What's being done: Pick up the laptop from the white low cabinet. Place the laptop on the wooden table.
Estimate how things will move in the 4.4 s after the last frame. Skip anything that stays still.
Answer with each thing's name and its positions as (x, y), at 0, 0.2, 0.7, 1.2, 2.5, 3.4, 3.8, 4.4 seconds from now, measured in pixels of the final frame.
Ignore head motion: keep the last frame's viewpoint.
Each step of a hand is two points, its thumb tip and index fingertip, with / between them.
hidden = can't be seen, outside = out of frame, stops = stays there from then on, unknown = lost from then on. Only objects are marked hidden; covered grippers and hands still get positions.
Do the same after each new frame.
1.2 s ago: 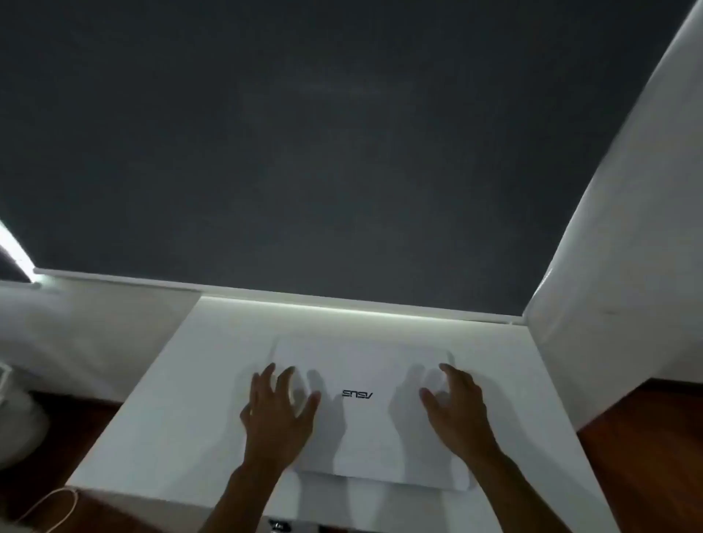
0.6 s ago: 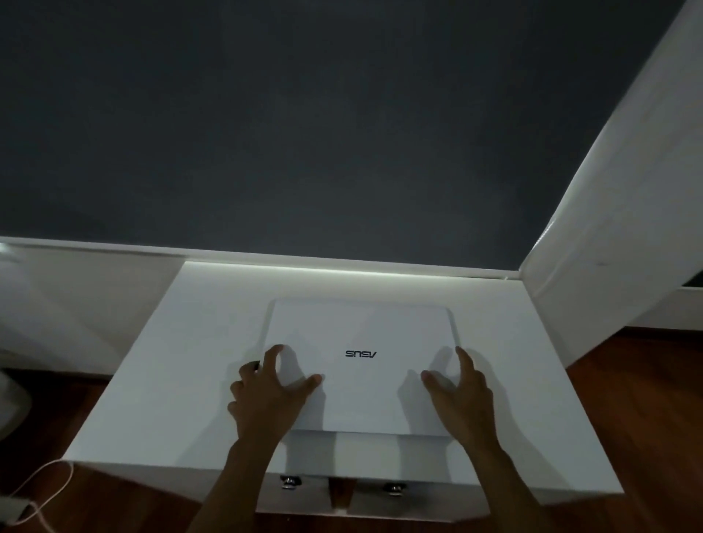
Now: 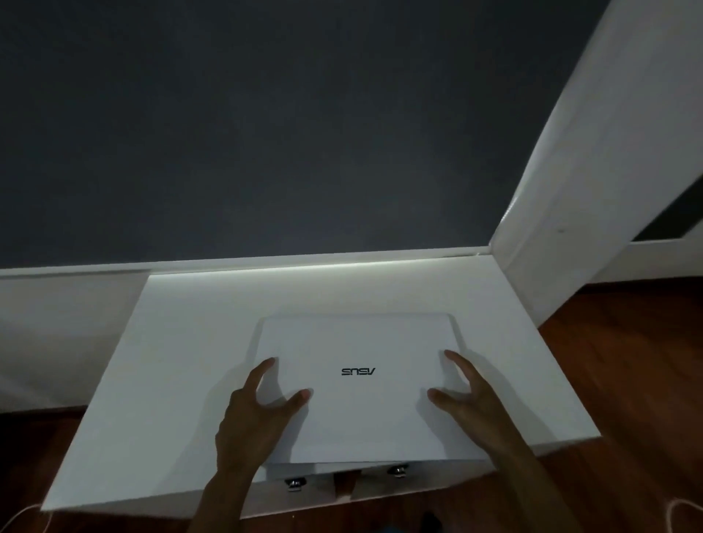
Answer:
white ASUS laptop: (360, 382) (395, 399) (619, 520) outside outside outside outside outside
left hand: (311, 386)/(273, 356) (343, 395)/(310, 359) (554, 467)/(503, 398) outside outside outside outside outside
right hand: (428, 389)/(444, 348) (467, 414)/(486, 378) outside outside outside outside outside outside

